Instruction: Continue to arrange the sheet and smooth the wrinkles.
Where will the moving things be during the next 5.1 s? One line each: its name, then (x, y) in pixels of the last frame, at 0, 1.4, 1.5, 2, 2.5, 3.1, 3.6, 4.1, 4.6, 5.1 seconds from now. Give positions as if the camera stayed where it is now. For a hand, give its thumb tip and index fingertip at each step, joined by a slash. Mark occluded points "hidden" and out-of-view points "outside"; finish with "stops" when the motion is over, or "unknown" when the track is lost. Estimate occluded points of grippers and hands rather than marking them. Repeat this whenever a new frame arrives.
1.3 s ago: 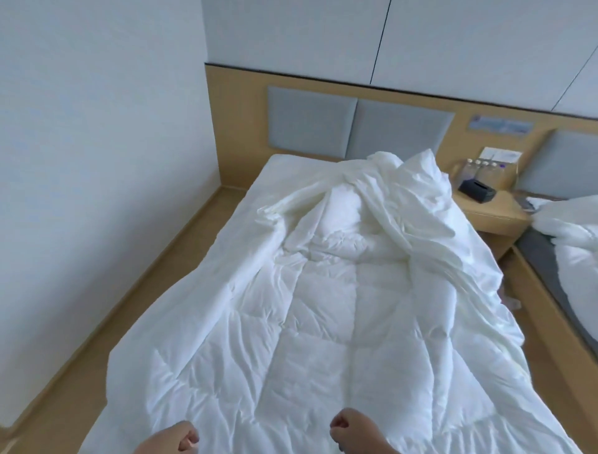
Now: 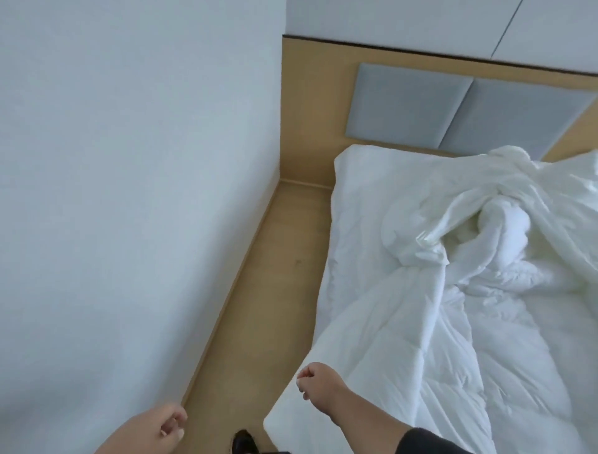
white duvet with loose cover: (486, 281) (486, 281) (486, 281) (477, 265) (493, 261) (508, 232) (502, 259) (508, 274) (511, 272) (520, 277)
left hand: (178, 437)/(187, 423) (377, 204)/(378, 207) (379, 205)/(379, 208) (398, 207)/(383, 217) (443, 179)/(448, 186) (439, 159)/(450, 161) (461, 161)/(469, 171) (493, 108)/(516, 126) (488, 126)/(510, 127) (445, 179)/(470, 181)
right hand: (305, 385)/(298, 387) (435, 209)/(452, 228) (419, 209)/(450, 230) (430, 224)/(433, 226) (435, 192)/(446, 196) (575, 116)/(568, 123) (435, 189)/(443, 195) (419, 232)/(406, 237) (461, 246)/(462, 248) (496, 216)/(505, 223)

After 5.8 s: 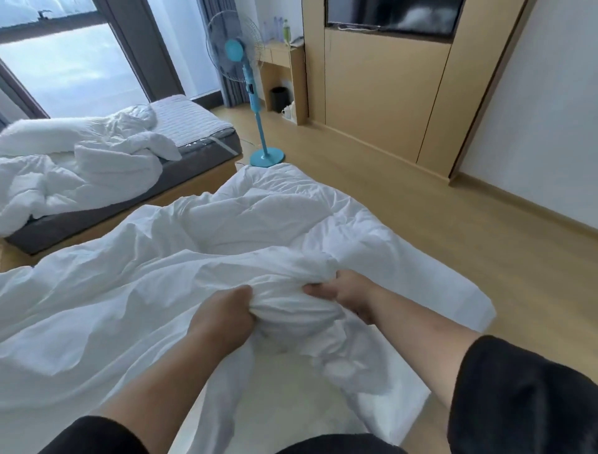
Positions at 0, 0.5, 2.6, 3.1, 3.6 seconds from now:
white duvet with loose cover: (215, 290) (226, 311) (258, 292) (188, 298) (212, 310)
left hand: (245, 307)/(240, 312) (213, 246)/(221, 244) (270, 208)/(268, 201) (197, 190)/(208, 193) (115, 282)/(88, 284)
right hand: (304, 289)/(309, 286) (281, 403)/(277, 420) (318, 338)/(299, 344) unknown

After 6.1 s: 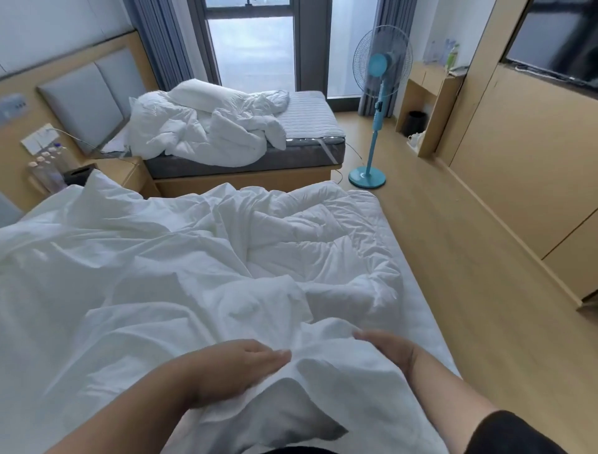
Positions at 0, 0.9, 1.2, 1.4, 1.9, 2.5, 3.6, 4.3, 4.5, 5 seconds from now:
white duvet with loose cover: (206, 295) (318, 297) stops
left hand: (292, 351)/(274, 383) outside outside outside outside outside (517, 198)/(514, 204) (441, 136)/(439, 141) (428, 121)/(428, 125) (370, 136)/(370, 141)
right hand: (352, 335)/(334, 341) outside outside outside outside outside (579, 185)/(576, 184) (478, 127)/(477, 128) (447, 105)/(447, 106) (385, 106)/(386, 106)

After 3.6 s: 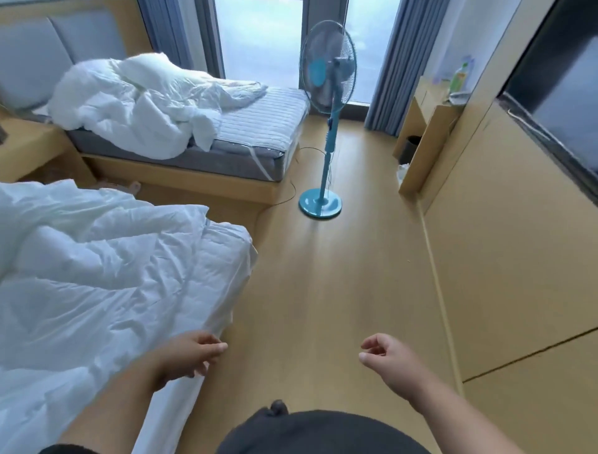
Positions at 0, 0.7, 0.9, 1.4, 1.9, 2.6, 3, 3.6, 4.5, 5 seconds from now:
white duvet with loose cover: (79, 281) (79, 281) (79, 281) (79, 281) (79, 281) (79, 281) outside outside (31, 291) (74, 299)
left hand: (221, 348)/(217, 356) (269, 192)/(268, 198) (263, 166)/(264, 171) (206, 166)/(206, 173) (183, 143)/(186, 152) (139, 159)/(145, 163) (71, 198)/(78, 211) (59, 179)/(69, 186) (133, 191)/(143, 197) (147, 199)/(153, 203)
right hand: (359, 356)/(360, 352) (354, 189)/(354, 191) (335, 146)/(335, 147) (271, 128)/(272, 128) (218, 116)/(219, 117) (135, 131)/(136, 132) (95, 134)/(96, 135) (60, 149)/(60, 150) (79, 183)/(81, 187) (85, 205)/(93, 211)

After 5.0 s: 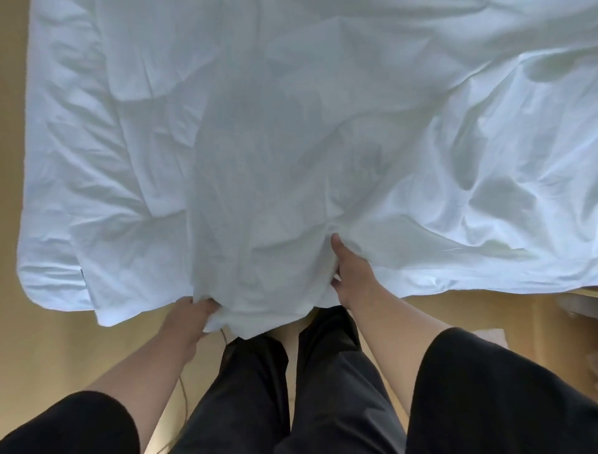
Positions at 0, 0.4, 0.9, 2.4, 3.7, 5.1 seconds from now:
white duvet with loose cover: (322, 154) (301, 161) (381, 42) outside outside outside
left hand: (222, 301)/(217, 299) (211, 260)/(212, 255) (15, 213)/(21, 163) unknown
right hand: (327, 233)/(331, 244) (299, 233)/(299, 242) (304, 237)/(290, 242) (244, 27)/(225, 11) (215, 138)/(165, 86) unknown

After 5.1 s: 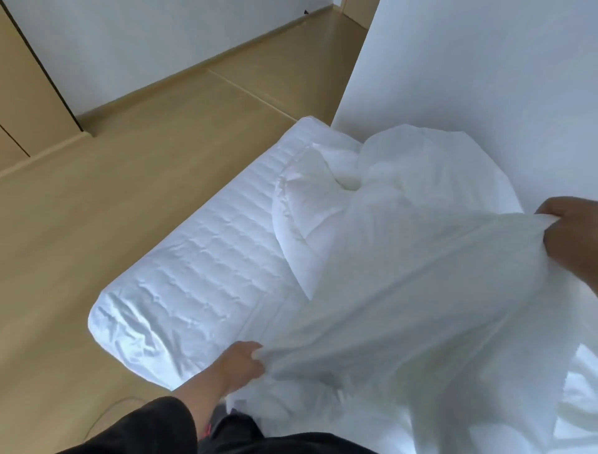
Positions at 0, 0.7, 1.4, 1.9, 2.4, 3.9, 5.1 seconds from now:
white duvet with loose cover: (420, 295) (458, 294) (419, 298) (397, 300) (393, 292) (324, 225) (336, 235)
left hand: (261, 372)/(270, 364) (349, 291)/(361, 314) unknown
right hand: (549, 244)/(528, 227) (594, 249)/(558, 234) unknown

